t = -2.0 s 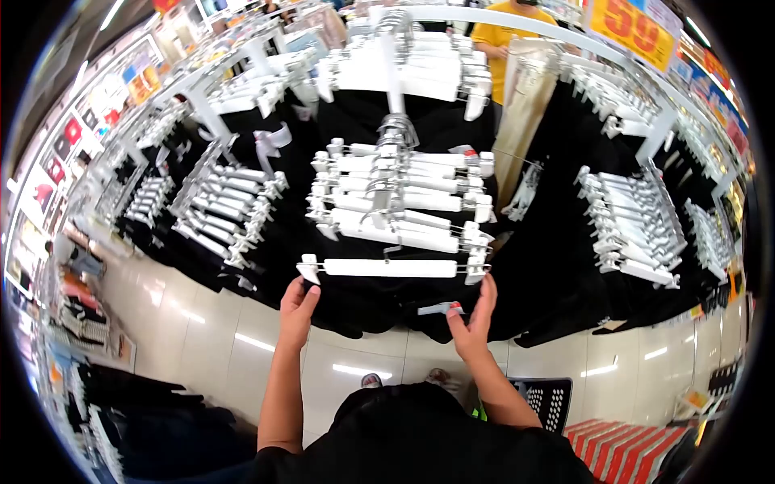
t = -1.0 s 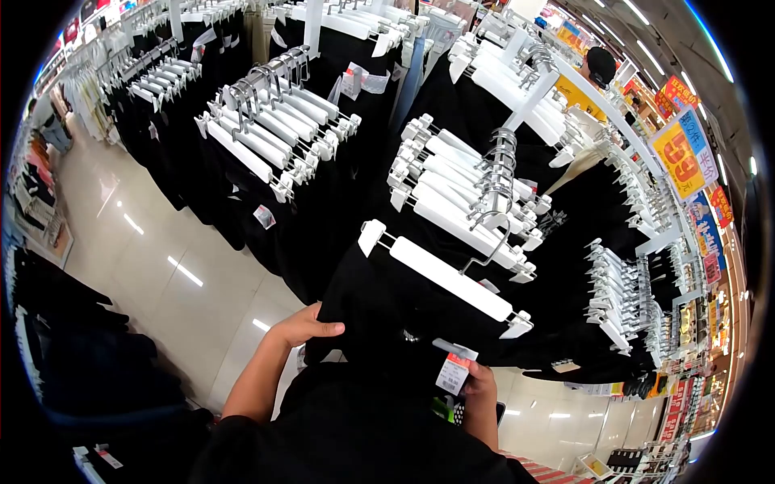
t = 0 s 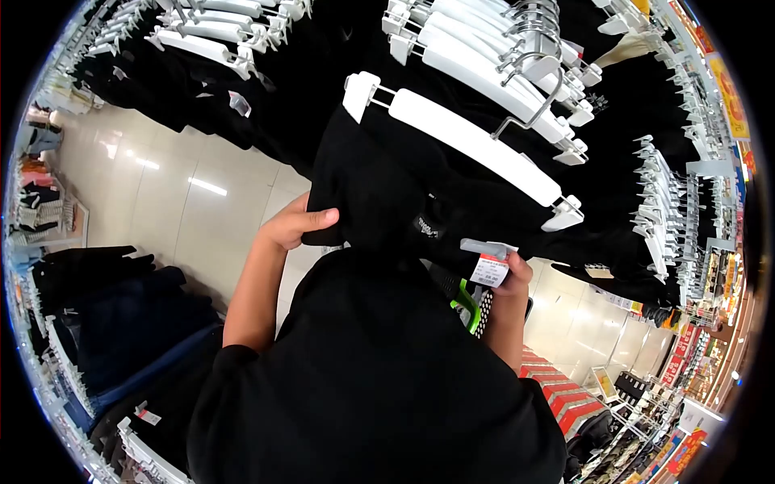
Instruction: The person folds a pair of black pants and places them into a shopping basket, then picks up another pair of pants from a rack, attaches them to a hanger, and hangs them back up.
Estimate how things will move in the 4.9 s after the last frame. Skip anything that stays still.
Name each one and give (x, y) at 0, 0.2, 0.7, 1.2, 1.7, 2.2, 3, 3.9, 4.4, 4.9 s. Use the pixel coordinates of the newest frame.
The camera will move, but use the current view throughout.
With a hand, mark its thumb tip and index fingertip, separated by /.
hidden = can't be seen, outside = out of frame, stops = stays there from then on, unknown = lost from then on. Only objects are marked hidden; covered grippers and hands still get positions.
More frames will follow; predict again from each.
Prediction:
black pants on white clip hanger: (424, 194) (422, 192) (430, 193) (431, 189) (431, 184) (432, 180) (430, 180) (427, 179) (421, 178) (425, 184)
left hand: (334, 214)/(352, 190) (334, 213)/(350, 189) (337, 210)/(349, 188) (341, 205)/(351, 186) (342, 200)/(353, 183) (343, 197)/(353, 182) unknown
right hand: (522, 259)/(489, 243) (522, 258)/(490, 244) (517, 257)/(487, 240) (513, 253)/(485, 236) (506, 242)/(486, 227) (503, 236)/(487, 221) (502, 232)/(486, 218) (497, 236)/(492, 219) (504, 233)/(492, 216) (504, 233)/(498, 214)

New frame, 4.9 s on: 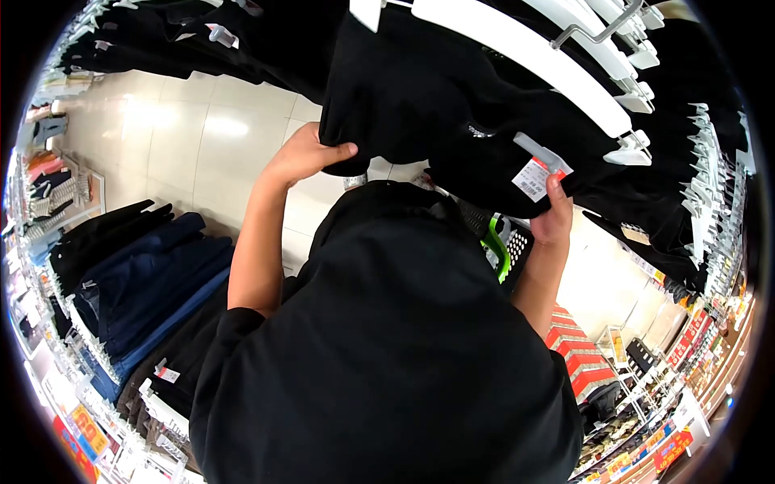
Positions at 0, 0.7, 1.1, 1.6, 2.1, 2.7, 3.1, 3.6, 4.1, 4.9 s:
black pants on white clip hanger: (460, 109) (451, 105) (464, 94) (396, 97) (419, 123) (476, 103) (499, 106) (524, 125) (457, 196) (460, 268)
left hand: (350, 141)/(347, 136) (323, 130)/(322, 133) (350, 141)/(350, 136) (333, 103)/(339, 96) (342, 107)/(348, 101) (387, 97)/(391, 91) (380, 37)/(392, 17) outside (285, 136)/(301, 106) (239, 241)/(268, 217)
right hand: (552, 177)/(545, 154) (550, 174)/(550, 153) (509, 190)/(511, 170) (455, 222)/(457, 202) (473, 240)/(465, 221) (536, 203)/(529, 180) (597, 202)/(598, 151) (638, 204)/(629, 164) (528, 276)/(540, 242) (536, 352)/(539, 346)

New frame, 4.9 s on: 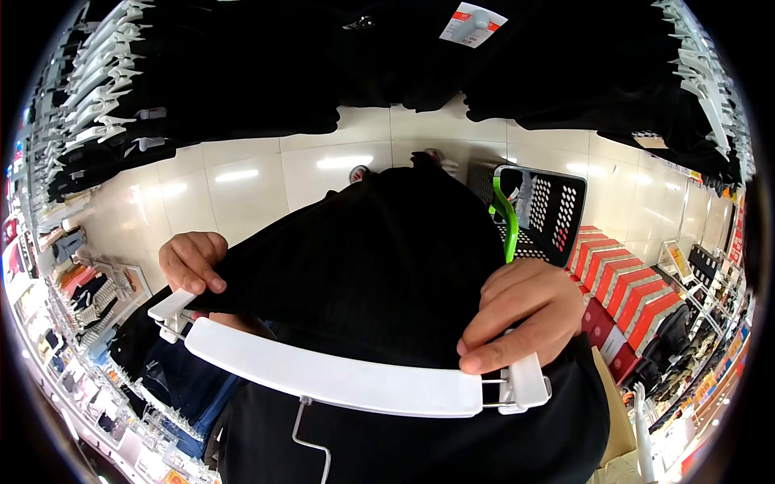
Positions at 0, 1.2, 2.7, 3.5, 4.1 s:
black pants on white clip hanger: (357, 290) (339, 219) (321, 108) (331, 114) (326, 82)
left hand: (194, 315)/(199, 294) (175, 253)/(182, 213) (166, 110)/(183, 100) (169, 98)/(193, 82) (192, 51)/(212, 47)
right hand: (481, 366)/(473, 364) (445, 303)/(420, 233) (557, 90)/(505, 62) (544, 59)/(485, 56) (528, 21)/(493, 14)

